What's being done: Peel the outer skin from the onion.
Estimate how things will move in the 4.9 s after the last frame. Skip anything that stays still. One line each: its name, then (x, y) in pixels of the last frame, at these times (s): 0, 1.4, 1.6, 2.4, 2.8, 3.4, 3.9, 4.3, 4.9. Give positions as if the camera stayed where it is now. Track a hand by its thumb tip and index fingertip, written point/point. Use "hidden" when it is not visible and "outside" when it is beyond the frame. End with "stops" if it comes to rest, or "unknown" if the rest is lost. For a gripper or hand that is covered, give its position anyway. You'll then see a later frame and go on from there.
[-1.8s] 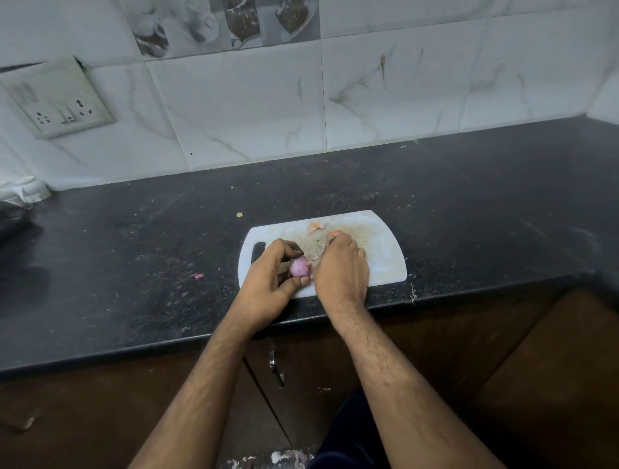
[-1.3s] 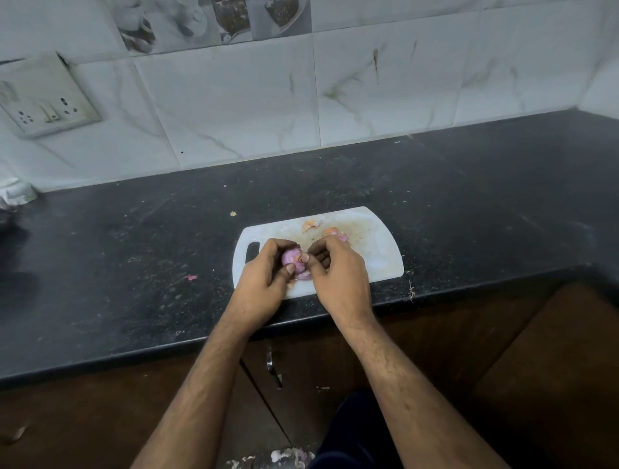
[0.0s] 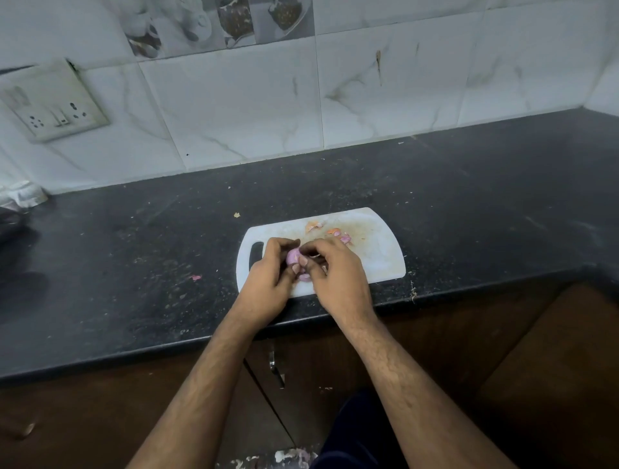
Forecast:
left hand: (295, 262)/(292, 244) (304, 271)/(298, 255) (304, 272)/(297, 257) (297, 264)/(299, 252) (301, 268)/(298, 253) (302, 270)/(295, 257) (297, 266)/(298, 251) stops
right hand: (302, 256)/(299, 250) (305, 251)/(304, 250) (308, 259)/(307, 248) (316, 264)/(314, 250) (309, 246)/(310, 251) (319, 251)/(319, 251) (304, 255)/(308, 251) (311, 256)/(308, 249) (306, 253)/(304, 248)

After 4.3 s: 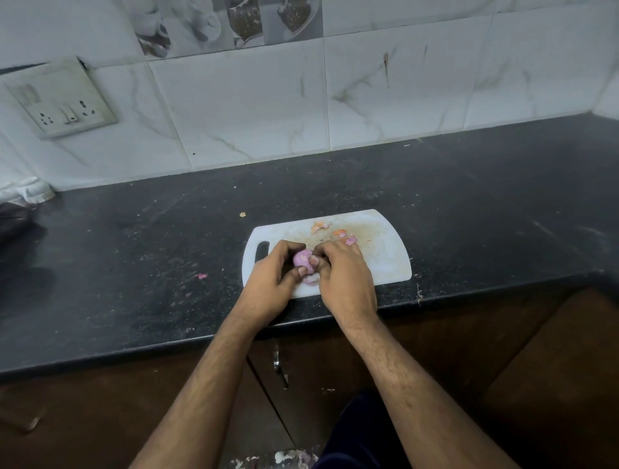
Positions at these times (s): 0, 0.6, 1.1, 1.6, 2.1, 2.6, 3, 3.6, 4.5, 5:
small red onion: (305, 261) (304, 260) (305, 261) (305, 261) (310, 261) (314, 260) stops
left hand: (302, 268)/(304, 251) (304, 267)/(304, 251) (304, 268)/(303, 251) (304, 269)/(304, 253) (307, 265)/(312, 251) (308, 264)/(316, 245) (308, 263)/(320, 245) (312, 261)/(323, 245) (316, 263)/(310, 230) (321, 270)/(319, 234)
right hand: (317, 257)/(315, 250) (313, 254)/(310, 249) (322, 254)/(320, 252) (315, 256)/(318, 254) (324, 253)/(328, 258) (329, 255)/(326, 249) (325, 259)/(326, 253) (351, 246)/(345, 238) (321, 248)/(317, 244) (328, 241)/(323, 255)

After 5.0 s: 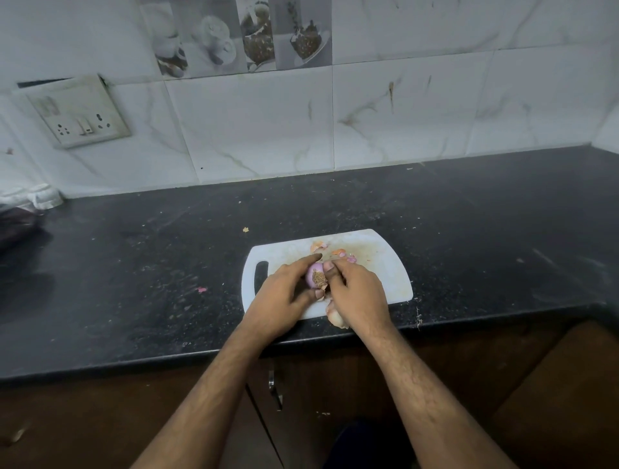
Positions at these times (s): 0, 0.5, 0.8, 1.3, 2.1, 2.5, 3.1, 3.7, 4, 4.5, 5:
small red onion: (317, 276) (312, 277) (312, 278) (310, 281) (319, 282) (307, 266) (305, 261) (306, 267) (304, 265) (301, 260) (292, 255)
left hand: (321, 289)/(320, 253) (320, 287)/(311, 268) (324, 288)/(308, 278) (322, 288)/(312, 282) (327, 291)/(322, 271) (315, 269)/(307, 256) (309, 270)/(301, 265) (311, 275)/(318, 251) (308, 271)/(315, 252) (315, 271)/(306, 248) (300, 257)/(293, 241)
right hand: (329, 261)/(324, 274) (321, 275)/(318, 266) (324, 274)/(325, 274) (325, 273)/(323, 272) (330, 273)/(327, 283) (346, 271)/(331, 263) (302, 261)/(312, 255) (315, 258)/(320, 268) (314, 263)/(317, 269) (330, 248)/(326, 250) (331, 232)/(333, 236)

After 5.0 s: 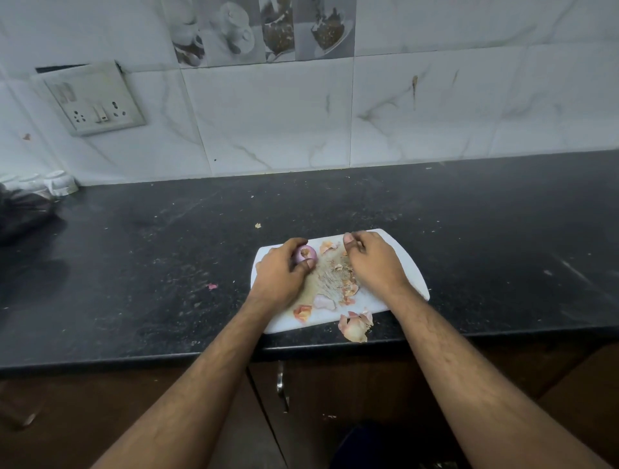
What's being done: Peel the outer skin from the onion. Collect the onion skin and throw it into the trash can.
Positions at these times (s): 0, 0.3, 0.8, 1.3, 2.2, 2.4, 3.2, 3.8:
bunch of onion skins: (347, 310) (347, 310) (347, 310) (347, 310) (338, 310) (343, 304) (351, 299) (339, 296)
left hand: (313, 258)/(307, 240) (309, 253)/(304, 240) (297, 247)/(298, 264) (319, 254)/(305, 255) (294, 249)/(292, 234) (294, 245)/(289, 231) (322, 294)/(313, 267) (306, 311)/(309, 281)
right hand: (347, 234)/(348, 237) (322, 253)/(317, 256) (313, 315)/(308, 281) (334, 282)/(337, 280) (313, 264)/(309, 278) (367, 234)/(348, 251) (344, 311)/(345, 282) (373, 255)/(366, 259)

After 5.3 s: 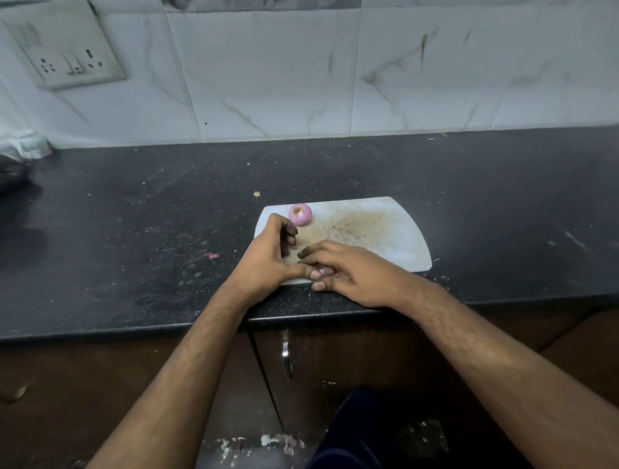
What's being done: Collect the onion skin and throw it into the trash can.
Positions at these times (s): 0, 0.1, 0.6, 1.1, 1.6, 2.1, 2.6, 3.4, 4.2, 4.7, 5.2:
bunch of onion skins: (327, 273) (329, 272) (339, 271) (391, 238) (405, 245) (411, 243) (415, 246) (419, 246) hidden hidden hidden
left hand: (323, 277)/(296, 236) (323, 275)/(295, 235) (307, 246)/(298, 236) (334, 236)/(311, 248) (377, 240)/(366, 225) (378, 247)/(375, 222) (356, 251)/(348, 234) (356, 270)/(354, 249) (359, 289)/(353, 264) (342, 334)/(361, 342) (334, 327)/(380, 325)
right hand: (311, 280)/(301, 263) (319, 279)/(310, 266) (339, 269)/(330, 275) (385, 206)/(384, 242) (405, 202)/(406, 241) (418, 202)/(411, 235) (422, 203)/(416, 234) (425, 203)/(420, 232) (406, 249)/(417, 274) (396, 261)/(392, 268) (367, 279)/(352, 263)

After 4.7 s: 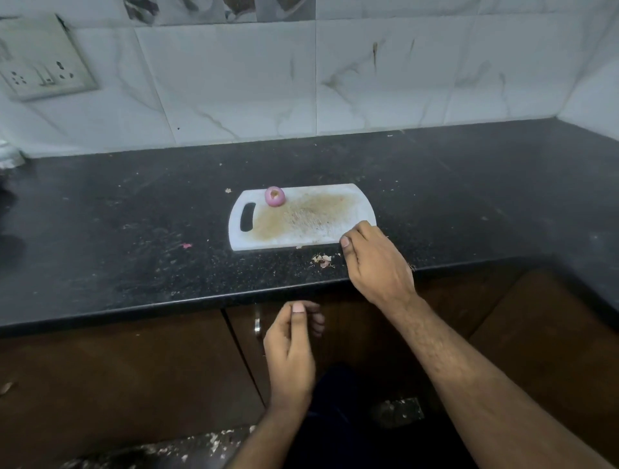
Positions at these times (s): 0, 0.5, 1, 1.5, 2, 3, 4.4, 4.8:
bunch of onion skins: hidden hidden hidden hidden hidden hidden (4, 444) outside
left hand: (301, 301)/(319, 308) (296, 298)/(338, 295) (292, 299)/(335, 290) (287, 301)/(327, 297) (264, 284)/(304, 279) (268, 251)/(280, 228) outside outside
right hand: (347, 238)/(348, 247) (324, 256)/(312, 243) (298, 287)/(272, 274) (323, 251)/(317, 253) (369, 255)/(357, 267) (305, 216)/(293, 234) outside outside

